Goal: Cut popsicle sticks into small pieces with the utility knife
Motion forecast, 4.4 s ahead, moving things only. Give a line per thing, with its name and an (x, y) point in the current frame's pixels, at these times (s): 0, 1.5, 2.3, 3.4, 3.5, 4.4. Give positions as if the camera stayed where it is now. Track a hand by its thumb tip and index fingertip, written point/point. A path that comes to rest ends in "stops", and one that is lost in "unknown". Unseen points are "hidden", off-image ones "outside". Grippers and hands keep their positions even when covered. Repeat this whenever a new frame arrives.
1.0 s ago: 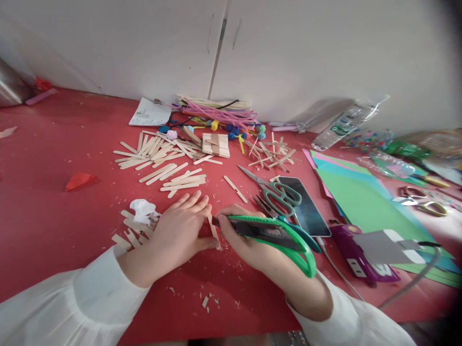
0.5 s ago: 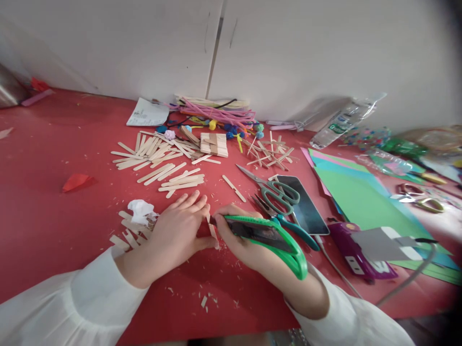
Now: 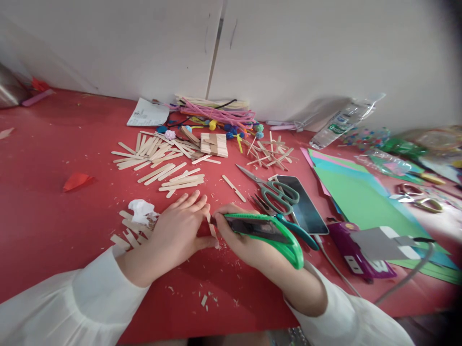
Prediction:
green utility knife: (260, 230) (266, 188) (301, 253) (268, 208) (268, 209) (262, 222)
wooden popsicle stick: (212, 230) (222, 237) (217, 197) (213, 221) (213, 222) (209, 228)
left hand: (216, 240)/(210, 207) (208, 227)/(205, 223) (214, 208)/(211, 208) (210, 231)/(211, 220) (208, 241)/(212, 218) (210, 243)/(213, 215)
right hand: (218, 217)/(217, 227) (230, 191)/(231, 202) (244, 213)/(230, 211) (229, 204)/(226, 214) (230, 204)/(227, 214) (221, 212)/(220, 225)

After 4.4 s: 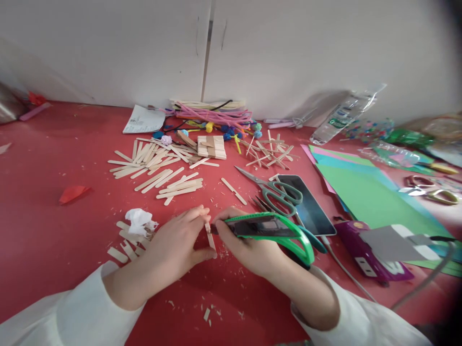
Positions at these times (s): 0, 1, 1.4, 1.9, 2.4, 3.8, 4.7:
green utility knife: (263, 229) (265, 236) (261, 236) (244, 211) (261, 213) (265, 233) (253, 214)
wooden popsicle stick: (210, 235) (210, 235) (210, 235) (208, 230) (210, 233) (206, 191) (198, 170)
left hand: (212, 251)/(213, 221) (211, 249)/(211, 219) (211, 250)/(212, 219) (209, 246)/(214, 224) (210, 248)/(212, 221) (215, 214)/(205, 209) (210, 189)/(200, 190)
right hand: (219, 220)/(219, 234) (221, 223)/(221, 235) (220, 226)/(220, 238) (215, 221)/(214, 235) (222, 216)/(220, 226) (232, 212)/(224, 207) (223, 195)/(209, 188)

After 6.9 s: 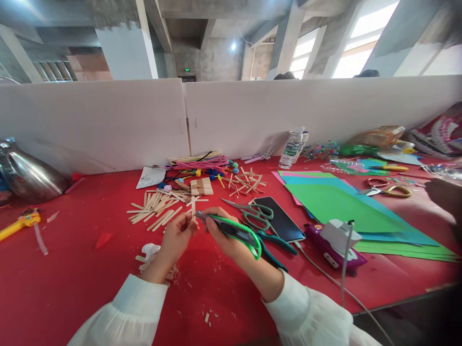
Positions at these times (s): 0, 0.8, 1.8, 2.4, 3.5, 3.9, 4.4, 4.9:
green utility knife: (231, 230) (228, 221) (236, 224) (233, 223) (212, 229) (217, 230) stops
wooden popsicle stick: (193, 210) (192, 209) (194, 215) (194, 213) (194, 212) (201, 218) (208, 220) (206, 219)
left hand: (200, 221)/(196, 224) (200, 221)/(197, 219) (201, 221)/(196, 218) (200, 223)/(198, 221) (191, 219)/(193, 225) (202, 228)/(204, 228) (196, 241)/(205, 223) (207, 232)/(213, 223)
right hand: (206, 219)/(201, 215) (208, 213)/(204, 213) (212, 219)/(206, 214) (211, 219)/(207, 216) (211, 232)/(213, 231) (203, 225)/(203, 227) (208, 227)/(211, 231) (208, 231)/(210, 231)

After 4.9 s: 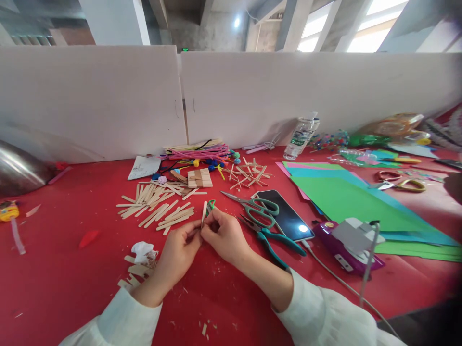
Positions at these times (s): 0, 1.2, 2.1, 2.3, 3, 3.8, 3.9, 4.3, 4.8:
green utility knife: (216, 221) (216, 221) (216, 221) (216, 230) (214, 207) (204, 219) (207, 220) (207, 223) (206, 225)
wooden popsicle stick: (204, 216) (202, 215) (203, 216) (198, 218) (189, 211) (173, 198) (174, 199) stops
left hand: (204, 232)/(211, 221) (198, 231)/(204, 217) (203, 225)/(201, 227) (200, 223)/(198, 224) (196, 216)/(189, 223) (177, 209)/(176, 208) (177, 209)/(176, 208) (179, 210)/(178, 211) (180, 211)/(179, 213)
right hand: (207, 230)/(208, 231) (205, 222)/(202, 223) (205, 211)/(210, 221) (215, 212)/(212, 214) (223, 202)/(214, 181) (207, 230)/(196, 210) stops

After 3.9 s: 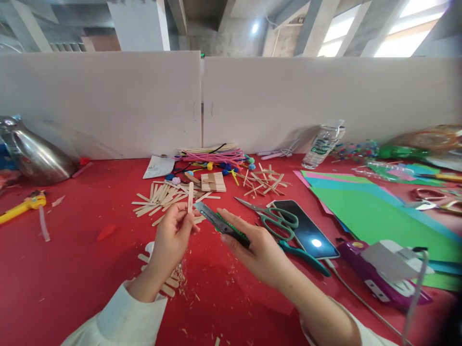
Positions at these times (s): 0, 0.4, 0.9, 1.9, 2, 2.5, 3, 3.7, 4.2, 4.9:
green utility knife: (224, 226) (224, 229) (223, 231) (208, 221) (219, 234) (216, 234) (216, 237) (217, 232) (206, 219) (220, 231)
right hand: (225, 236)/(215, 211) (227, 238)/(215, 213) (227, 238)/(214, 215) (224, 243)/(208, 219) (223, 242)/(210, 217) (220, 244)/(210, 218) (212, 239)/(205, 216) (219, 240)/(210, 214) (227, 248)/(207, 220) (227, 239)/(213, 215)

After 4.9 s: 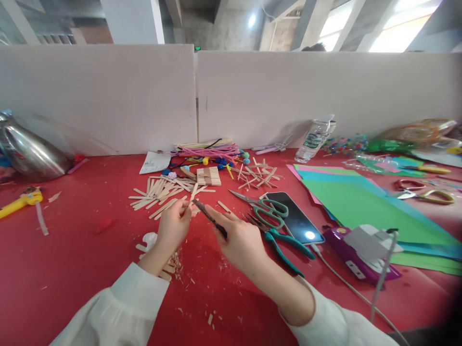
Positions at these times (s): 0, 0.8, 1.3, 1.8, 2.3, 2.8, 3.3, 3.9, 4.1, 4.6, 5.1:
green utility knife: (213, 221) (214, 219) (214, 219) (213, 218) (214, 219) (200, 207) (213, 216) (212, 219) (212, 220) (209, 224) (211, 219)
wooden popsicle stick: (193, 196) (191, 196) (189, 194) (189, 194) (192, 193) (192, 194) (183, 194) (188, 192) (189, 192) (186, 192) (185, 192)
right hand: (220, 228)/(206, 206) (218, 226)/(206, 205) (219, 226)/(207, 205) (218, 226)/(207, 205) (216, 228)/(204, 205) (219, 231)/(201, 209) (215, 225)/(205, 203) (218, 226)/(205, 206) (218, 227)/(205, 207) (205, 227)/(199, 206) (214, 227)/(204, 206)

